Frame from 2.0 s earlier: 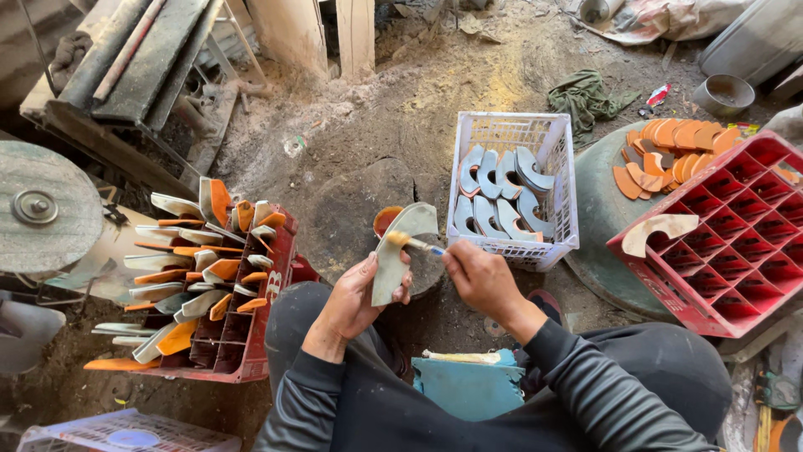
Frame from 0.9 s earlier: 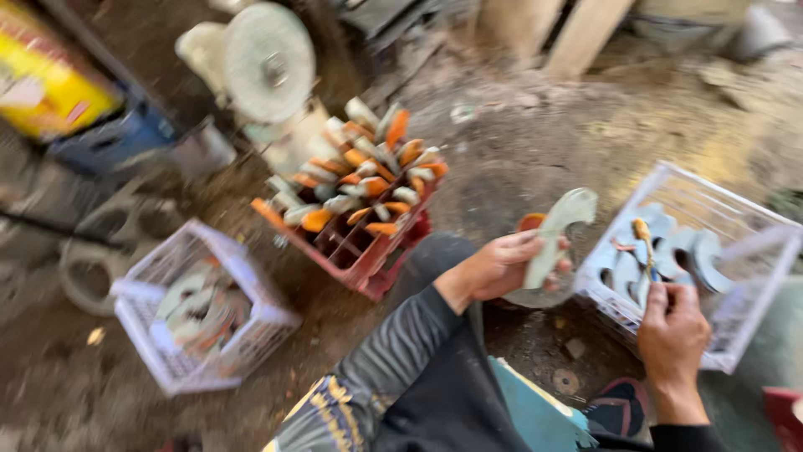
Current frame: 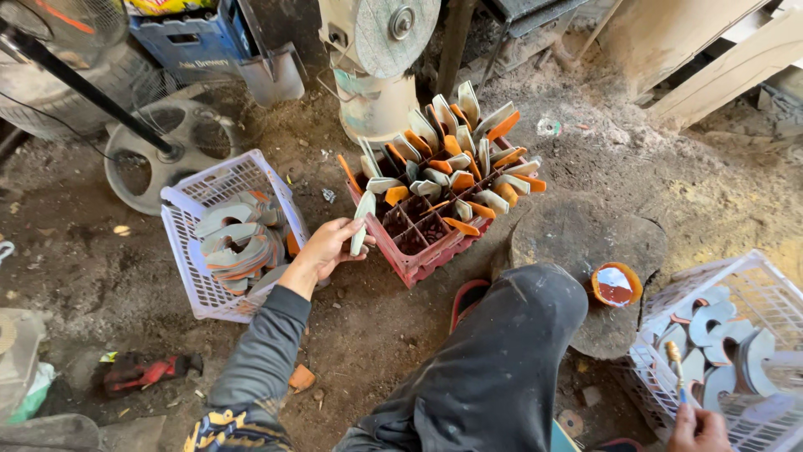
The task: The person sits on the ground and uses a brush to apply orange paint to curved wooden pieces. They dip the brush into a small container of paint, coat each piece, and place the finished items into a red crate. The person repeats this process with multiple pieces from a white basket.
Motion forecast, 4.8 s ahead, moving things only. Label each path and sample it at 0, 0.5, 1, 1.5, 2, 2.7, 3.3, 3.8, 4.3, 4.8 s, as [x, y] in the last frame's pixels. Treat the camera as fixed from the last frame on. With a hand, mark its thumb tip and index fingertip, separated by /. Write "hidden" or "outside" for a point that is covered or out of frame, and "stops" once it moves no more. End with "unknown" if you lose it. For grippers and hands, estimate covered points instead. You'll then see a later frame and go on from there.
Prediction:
small blue-handled brush: [680, 377] [661, 370] [653, 364] [652, 365] [652, 366] [652, 366] [664, 367] [685, 366] outside outside
pale grey curved piece: [361, 221] [367, 206] [366, 202] [365, 205] [364, 204] [362, 201] [356, 204] [348, 188] stops
left hand: [360, 218]/[367, 226] [368, 208]/[361, 214] [368, 200]/[359, 203] [361, 200]/[343, 203] [364, 201]/[344, 196] [363, 199]/[340, 195] [348, 198]/[327, 185] [472, 256]/[467, 239] [670, 345]/[669, 328] [667, 332]/[669, 320]
right hand: [685, 383]/[689, 403] [666, 371]/[673, 389] [657, 375]/[665, 392] [657, 376]/[664, 393] [656, 378]/[665, 396] [657, 387]/[664, 403] [672, 397]/[676, 411] [682, 394]/[688, 404] outside outside

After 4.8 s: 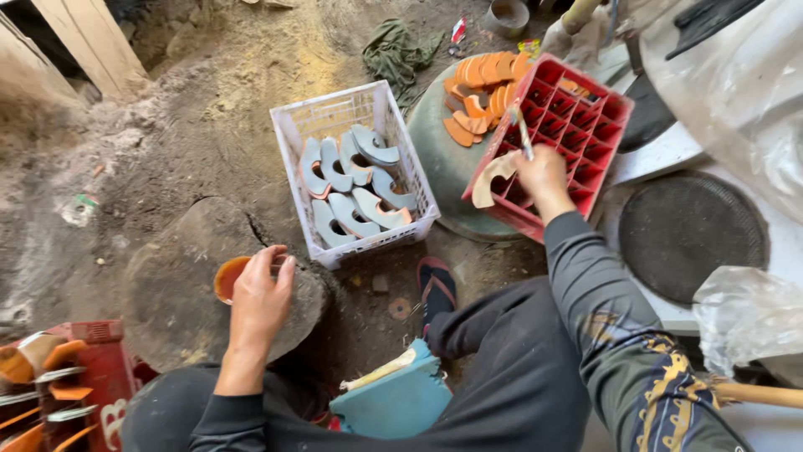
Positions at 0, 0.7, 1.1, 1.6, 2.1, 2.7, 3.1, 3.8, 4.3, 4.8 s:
small blue-handled brush: [523, 132] [494, 132] [363, 211] [287, 276] [246, 267] [241, 276] [252, 284] [243, 270] [260, 285] [245, 270]
tan curved wooden piece: [492, 171] [510, 114] [358, 195] [228, 275] [94, 326] [77, 317] [87, 333] [124, 329] [136, 321] [140, 323]
left hand: [291, 258]/[283, 247] [275, 261]/[265, 251] [307, 276]/[315, 263] [272, 295]/[273, 280] [154, 321]/[157, 307] [147, 326]/[146, 312] [119, 341]/[139, 325] [121, 342]/[157, 321] [134, 333]/[166, 314] [137, 336]/[170, 317]
right hand: [505, 150]/[513, 152] [486, 157]/[503, 151] [368, 227]/[364, 215] [289, 314]/[278, 308] [268, 270]/[277, 259] [260, 275]/[271, 267] [272, 276]/[287, 269] [272, 275]/[288, 266] [280, 272]/[296, 273] [278, 277]/[291, 272]

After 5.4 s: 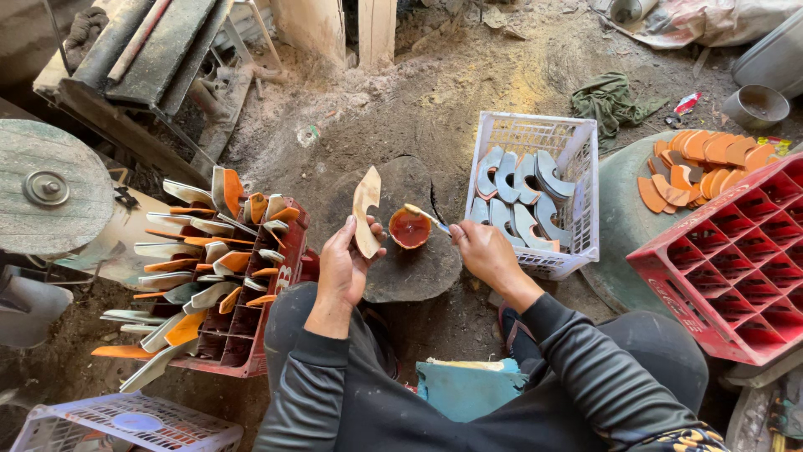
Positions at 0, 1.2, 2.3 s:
small blue-handled brush: [432, 220] [428, 210] [437, 201]
tan curved wooden piece: [361, 210] [360, 208] [382, 208]
left hand: [349, 220]/[369, 218] [346, 217]/[367, 214] [361, 223]/[389, 219]

